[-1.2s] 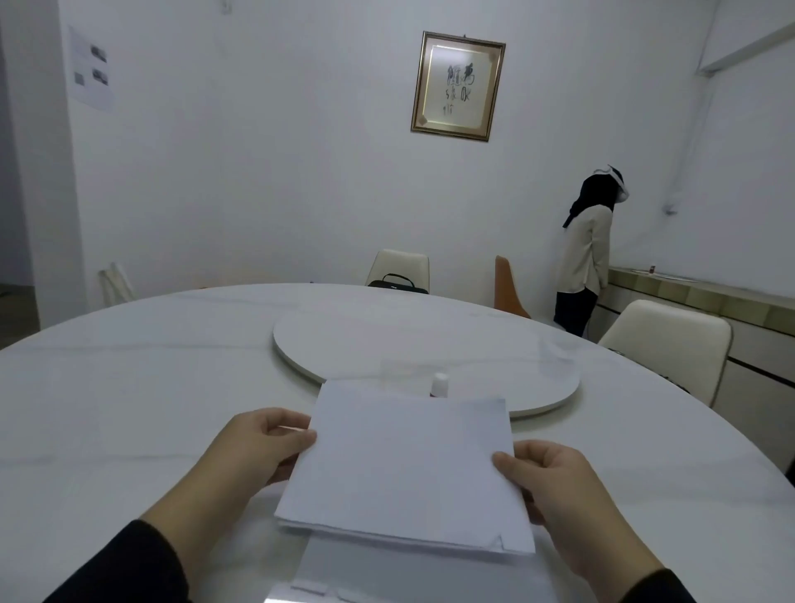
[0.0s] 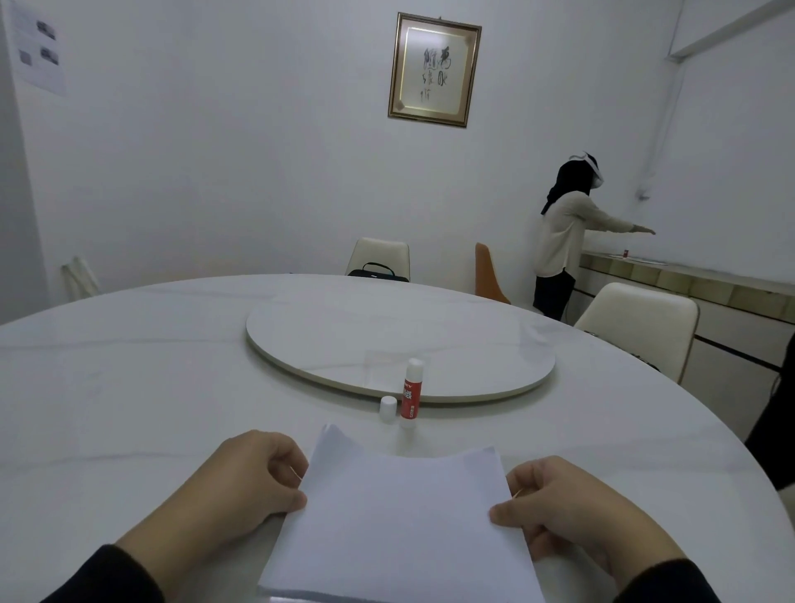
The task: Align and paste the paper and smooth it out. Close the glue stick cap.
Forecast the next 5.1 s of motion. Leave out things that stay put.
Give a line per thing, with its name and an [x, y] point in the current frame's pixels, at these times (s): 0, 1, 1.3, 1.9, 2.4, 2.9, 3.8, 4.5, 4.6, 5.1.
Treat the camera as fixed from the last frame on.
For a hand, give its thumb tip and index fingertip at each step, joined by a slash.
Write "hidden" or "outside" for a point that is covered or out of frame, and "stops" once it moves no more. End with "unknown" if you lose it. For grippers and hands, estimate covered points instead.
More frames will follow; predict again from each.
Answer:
white paper sheets: [400, 527] [377, 525] stops
red glue stick: [411, 390] [411, 391] [411, 392] [377, 386] [371, 379] [372, 381] [362, 381] [338, 381] [333, 390] [348, 398]
left hand: [300, 501]/[306, 485] [323, 396]/[328, 393] [342, 391]/[345, 389] [371, 369]/[387, 362] [366, 362]/[374, 351] [371, 365]/[371, 353] [361, 362]/[360, 354] [334, 361]/[345, 361] [332, 369]/[345, 369] [347, 384]/[369, 375]
right hand: [496, 523]/[499, 518] [398, 392]/[434, 376] [404, 386]/[412, 390] [407, 395]/[372, 410] [387, 407]/[372, 404] [383, 411]/[368, 408] [382, 409]/[364, 415] [408, 404]/[396, 372] [410, 407]/[382, 379] [403, 406]/[398, 395]

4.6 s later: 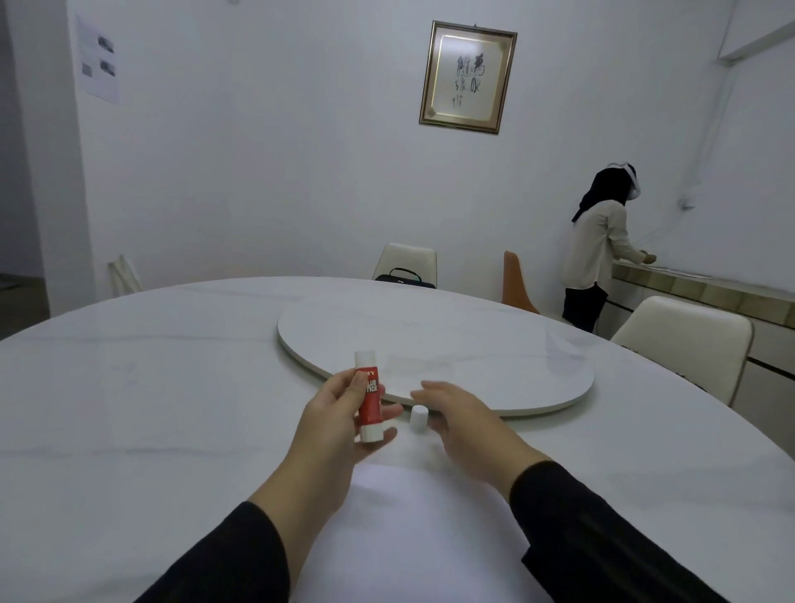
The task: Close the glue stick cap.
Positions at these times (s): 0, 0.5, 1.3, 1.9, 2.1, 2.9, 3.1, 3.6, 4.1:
red glue stick: [369, 397] [386, 406] [413, 427] [413, 427] [413, 426] [414, 426] [419, 429] [412, 426] [410, 419]
white glue stick cap: [419, 416] [436, 416] [428, 384] stops
left hand: [366, 374]/[379, 375] [381, 391]/[403, 383] [410, 409]/[437, 415] [412, 407]/[437, 413] [412, 409]/[435, 412] [412, 409]/[436, 416] [417, 412]/[440, 415] [410, 406]/[430, 408] [408, 402]/[422, 392]
right hand: [443, 418]/[413, 387] [435, 416]/[430, 405] [438, 370]/[423, 368] [422, 374]/[419, 365] [436, 367]/[422, 363] [437, 377]/[429, 370] [434, 382]/[428, 366] [414, 378]/[419, 371] [417, 384]/[426, 375]

